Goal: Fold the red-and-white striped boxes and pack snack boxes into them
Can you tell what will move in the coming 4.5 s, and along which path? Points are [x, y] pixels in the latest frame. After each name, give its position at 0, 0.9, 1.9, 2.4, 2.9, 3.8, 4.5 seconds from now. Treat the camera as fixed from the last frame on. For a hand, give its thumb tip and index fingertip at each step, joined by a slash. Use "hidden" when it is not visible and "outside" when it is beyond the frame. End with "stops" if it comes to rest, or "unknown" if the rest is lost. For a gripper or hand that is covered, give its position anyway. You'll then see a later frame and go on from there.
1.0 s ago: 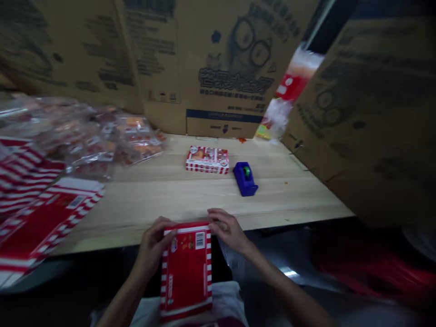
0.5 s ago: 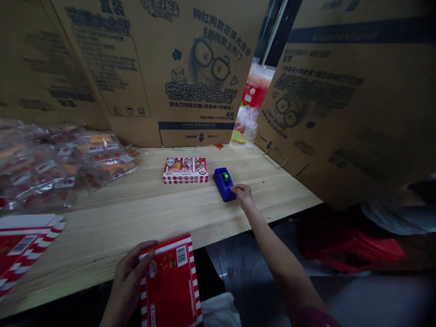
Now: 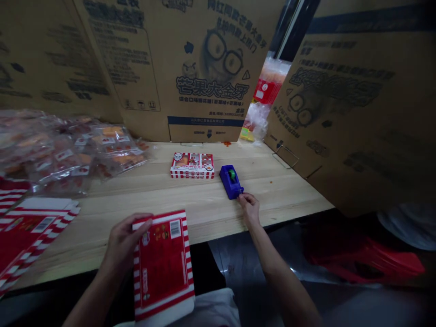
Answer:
red-and-white striped box: [163, 265] [130, 297] [131, 237] [134, 232] [137, 228] [132, 236] [135, 238]
clear plastic snack packet: [119, 147] [119, 147] [119, 147] [123, 157] [121, 151] [191, 229] [185, 223]
left hand: [153, 221]/[151, 216] [162, 236]/[164, 234] [104, 255]/[97, 231] unknown
right hand: [241, 194]/[241, 198] [165, 243]/[175, 239] [133, 165]/[137, 167] [124, 132]/[128, 138] [129, 134]/[131, 135] [181, 212]/[168, 208] [190, 206]/[186, 202]

